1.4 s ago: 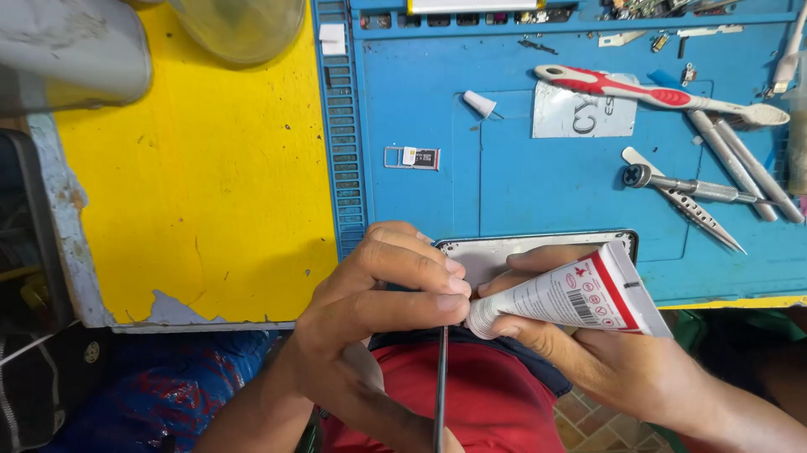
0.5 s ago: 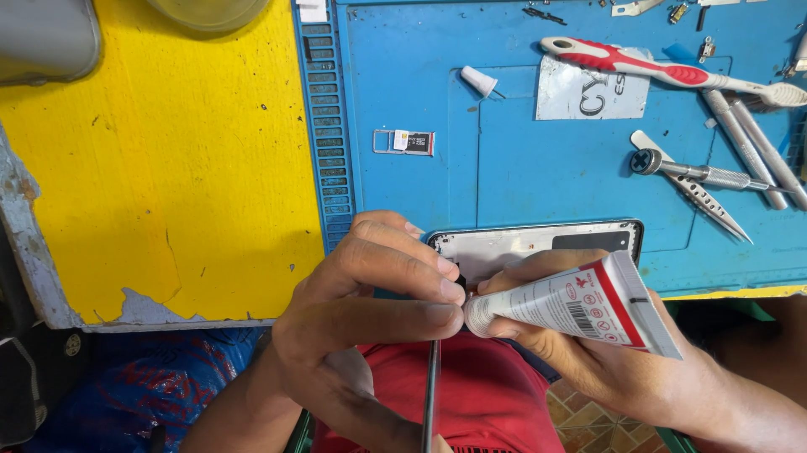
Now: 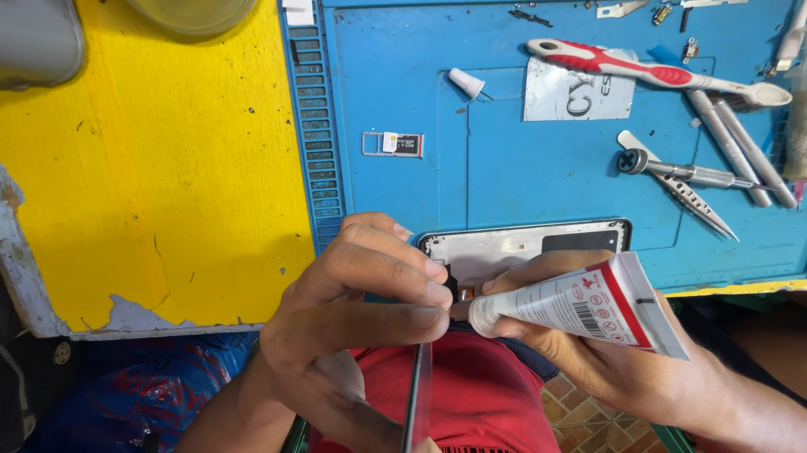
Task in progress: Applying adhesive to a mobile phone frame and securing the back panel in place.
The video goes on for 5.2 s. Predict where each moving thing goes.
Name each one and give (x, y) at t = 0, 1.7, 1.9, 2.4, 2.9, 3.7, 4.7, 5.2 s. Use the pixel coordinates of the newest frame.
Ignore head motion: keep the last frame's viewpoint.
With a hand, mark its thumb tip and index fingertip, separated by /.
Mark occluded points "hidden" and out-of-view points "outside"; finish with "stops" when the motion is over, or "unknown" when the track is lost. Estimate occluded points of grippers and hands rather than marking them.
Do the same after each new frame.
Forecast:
white and red glue tube: (577, 306) (628, 319) (636, 321) (661, 322) (702, 312) (749, 306) (765, 314) (779, 300)
black glass phone panel: (419, 390) (413, 356) (414, 354) (418, 350) (419, 346) (411, 336) (408, 333) (418, 350)
left hand: (437, 449)/(439, 328) (398, 338)/(407, 336) (380, 337)/(404, 338) (378, 343)/(391, 347) (374, 350)/(387, 349) (357, 345)/(374, 356) (358, 338)/(374, 355) (378, 345)/(397, 338)
right hand: (513, 324)/(498, 278) (625, 306)/(537, 329) (663, 304)/(546, 338) (671, 320)/(567, 336) (620, 314)/(600, 288) (656, 310)/(630, 288) (675, 306)/(685, 276) (669, 297)/(722, 246)

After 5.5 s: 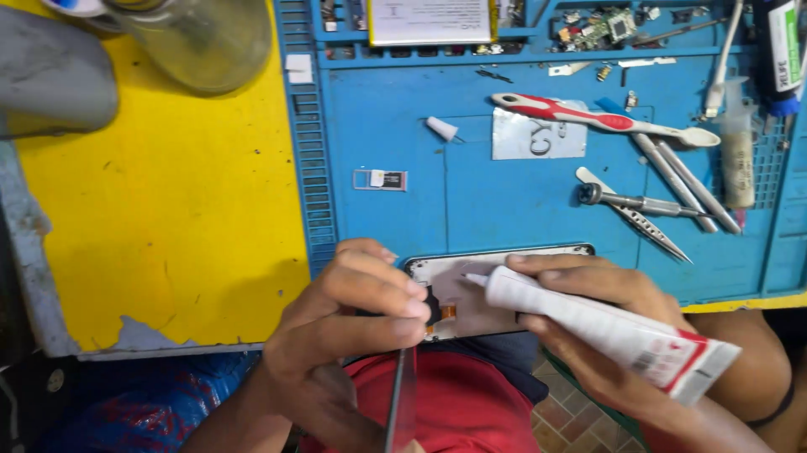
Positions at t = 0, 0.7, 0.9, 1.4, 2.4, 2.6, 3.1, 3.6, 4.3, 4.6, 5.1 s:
white and red glue tube: (603, 330) (519, 317) (522, 317) (525, 326) (587, 335) (601, 336) (648, 335) (685, 331) (679, 325) (682, 325) (691, 328)
black glass phone panel: (402, 393) (398, 390) (400, 388) (402, 388) (405, 388) (402, 387) (404, 373) (408, 365) stops
left hand: (425, 447)/(414, 332) (407, 435)/(409, 337) (405, 425)/(411, 338) (410, 429)/(413, 338) (406, 436)/(418, 345) (398, 428)/(414, 345) (395, 374)/(411, 343) (403, 345)/(409, 345) (395, 348)/(398, 348) (394, 350)/(397, 349) (389, 347)/(393, 356)
right hand: (529, 321)/(543, 284) (453, 309)/(467, 275) (453, 311)/(467, 275) (473, 322)/(481, 279) (527, 313)/(538, 271) (538, 315)/(553, 276) (575, 308)/(601, 275) (611, 313)/(636, 275) (597, 300)/(622, 267) (598, 300)/(625, 269) (608, 306)/(636, 272)

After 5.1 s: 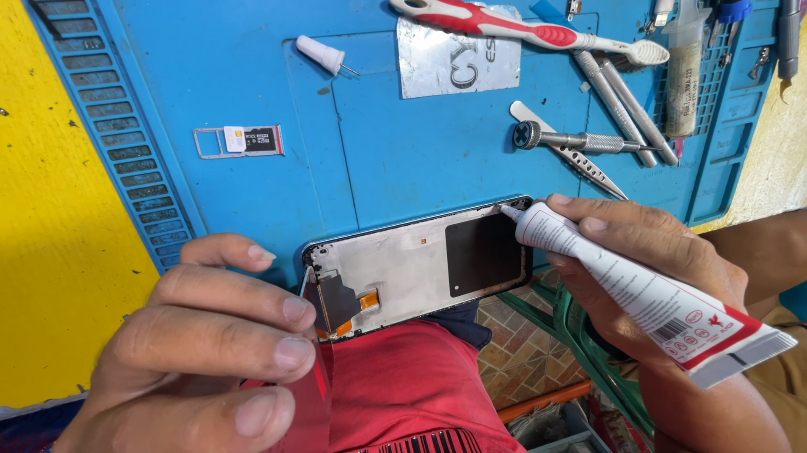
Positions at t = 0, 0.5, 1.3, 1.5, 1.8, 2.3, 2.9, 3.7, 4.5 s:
white and red glue tube: (647, 292) (665, 294) (670, 319) (664, 326) (707, 321) outside outside hidden (286, 135)
small white glue cap: (320, 54) (320, 54) (320, 54) (320, 54) (320, 54) (320, 54) (320, 54) hidden outside
black glass phone panel: (308, 403) (300, 396) (300, 393) (300, 403) (303, 444) (588, 309) (515, 224) (462, 257) (462, 257)
left hand: (275, 398)/(276, 420) (263, 401)/(269, 413) (259, 400)/(265, 408) (245, 404)/(263, 411) outside/(317, 372) (581, 407)/(675, 251) (533, 308)/(543, 151) unknown
right hand: (555, 271)/(586, 230) (562, 255)/(610, 231) (582, 287)/(621, 259) (580, 292)/(616, 266) (632, 300)/(651, 260) outside outside (305, 143)/(314, 73) unknown

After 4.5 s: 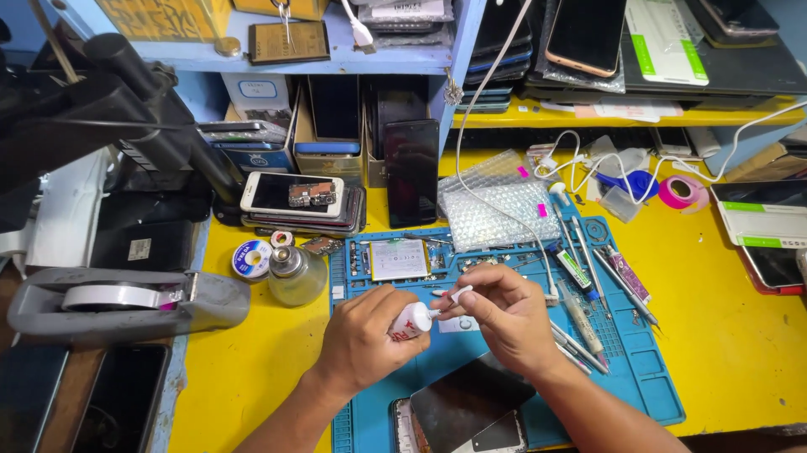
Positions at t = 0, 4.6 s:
white and red glue tube: (407, 323) (432, 349)
left hand: (424, 321)/(415, 309) (416, 369)/(419, 324)
right hand: (463, 299)/(461, 284) (472, 351)/(474, 343)

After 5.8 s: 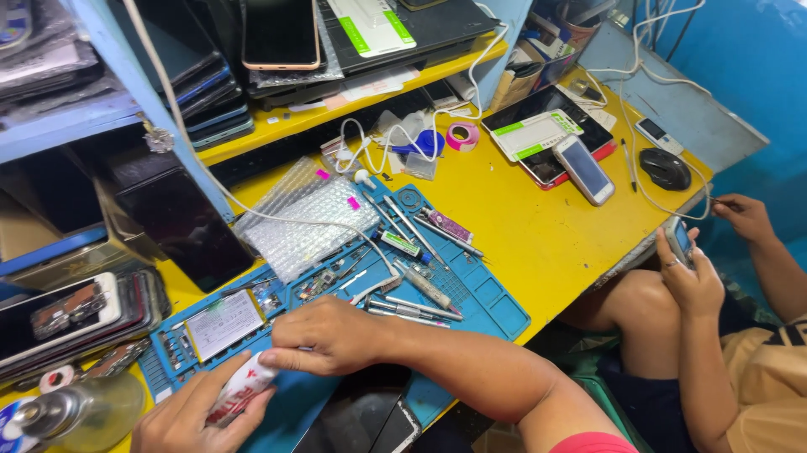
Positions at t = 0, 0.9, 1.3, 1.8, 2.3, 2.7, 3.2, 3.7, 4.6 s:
white and red glue tube: (240, 391) (263, 266) (237, 319) (246, 313) (240, 321) stops
left hand: (264, 379)/(244, 354) (146, 394)/(146, 438) (201, 394)/(186, 435) (197, 391)/(194, 419) (168, 373)/(163, 383) (180, 373)/(175, 379) (177, 376)/(179, 389) stops
right hand: (267, 361)/(299, 353) (307, 245)/(316, 272) (273, 284)/(301, 304) (282, 289)/(305, 298) (287, 306)/(300, 307) (286, 299)/(293, 296) (297, 276)/(311, 283) (297, 278)/(306, 283) (293, 285)/(301, 288)

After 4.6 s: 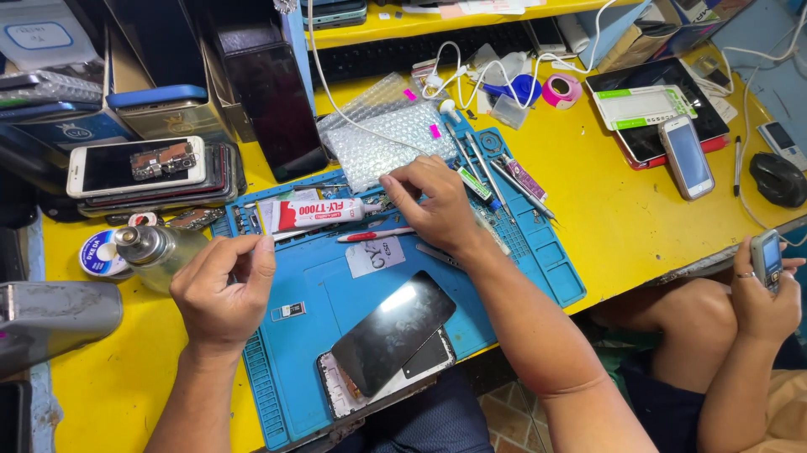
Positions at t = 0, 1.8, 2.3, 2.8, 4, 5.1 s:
black glass phone panel: (393, 333) (393, 333) (393, 333) (393, 333) (407, 349) (434, 355)
open phone frame: (391, 375) (391, 375) (391, 375) (391, 375) (401, 373) (420, 368)
right hand: (384, 181)/(388, 188) (409, 179)/(407, 184) (413, 179)/(413, 182) (389, 253)/(381, 225) (394, 367)/(357, 332) (418, 384)/(388, 335)

